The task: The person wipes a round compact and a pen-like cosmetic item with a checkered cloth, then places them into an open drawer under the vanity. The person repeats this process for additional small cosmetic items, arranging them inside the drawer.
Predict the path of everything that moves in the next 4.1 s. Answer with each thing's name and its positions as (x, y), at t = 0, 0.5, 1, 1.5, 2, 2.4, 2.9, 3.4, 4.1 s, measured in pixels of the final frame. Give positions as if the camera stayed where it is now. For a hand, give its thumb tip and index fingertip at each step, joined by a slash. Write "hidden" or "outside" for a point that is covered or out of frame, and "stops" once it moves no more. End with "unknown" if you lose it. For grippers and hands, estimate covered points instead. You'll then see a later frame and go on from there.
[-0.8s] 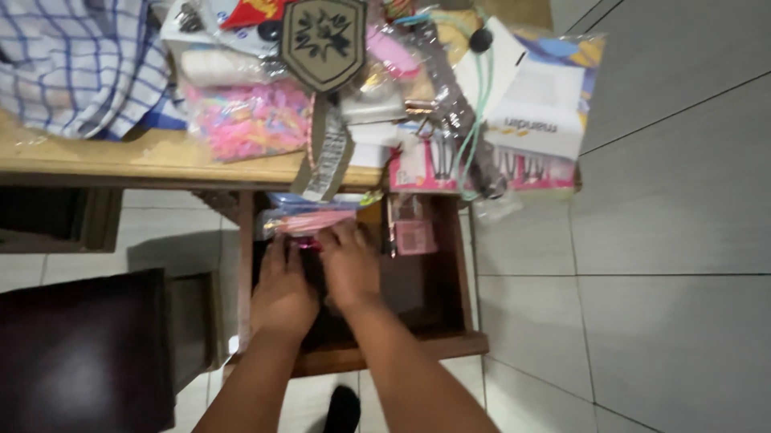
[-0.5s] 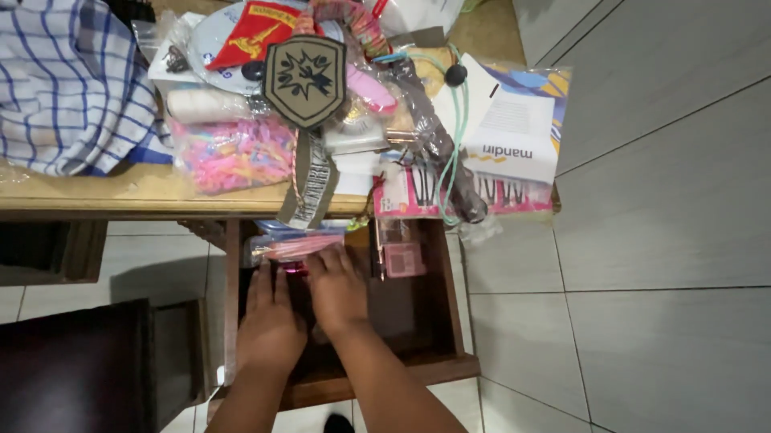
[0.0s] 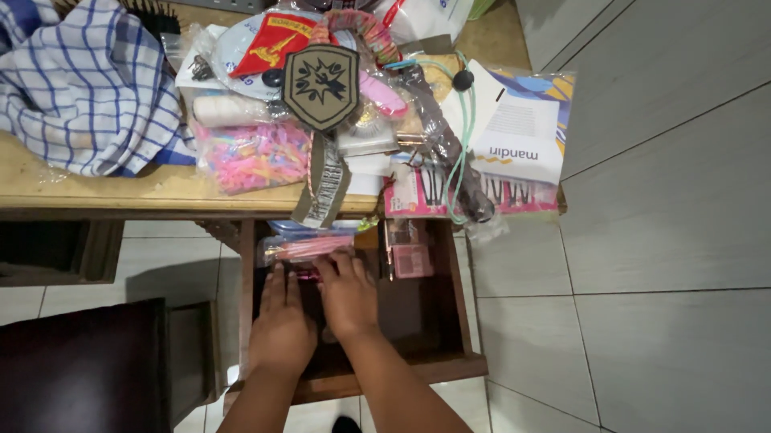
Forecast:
left hand: (304, 315)/(289, 274) (312, 326)/(293, 280) (314, 325)/(290, 280) (311, 329)/(289, 279) (312, 330)/(287, 279) (313, 333)/(288, 279) (301, 330)/(287, 279) (307, 335)/(286, 283) (310, 327)/(288, 278)
right hand: (321, 287)/(318, 261) (316, 281)/(319, 257) (318, 294)/(318, 256) (314, 292)/(315, 269) (315, 286)/(316, 256) (311, 292)/(311, 264) (311, 297)/(314, 261) (314, 301)/(311, 272) (316, 291)/(321, 257)

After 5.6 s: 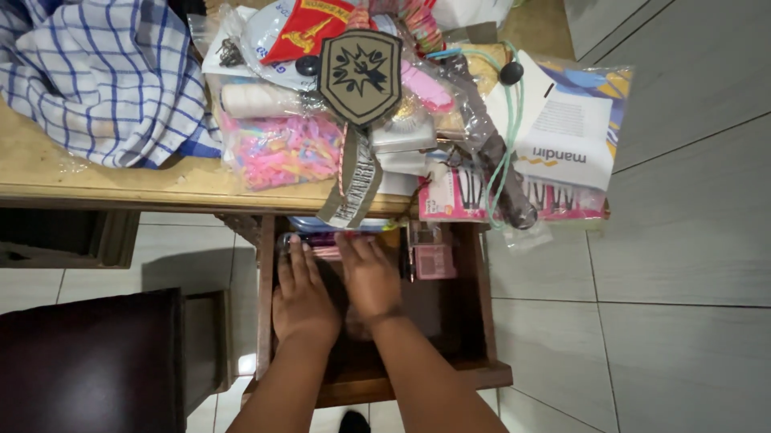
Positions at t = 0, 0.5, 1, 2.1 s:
metallic magenta cosmetic tube with black cap: (317, 239) (317, 238) (317, 237) (251, 326)
left hand: (324, 296)/(303, 246) (323, 291)/(296, 241) (335, 287)/(296, 237) outside/(104, 397)
right hand: (347, 255)/(341, 235) (347, 268)/(339, 234) (347, 282)/(333, 243) outside/(237, 365)

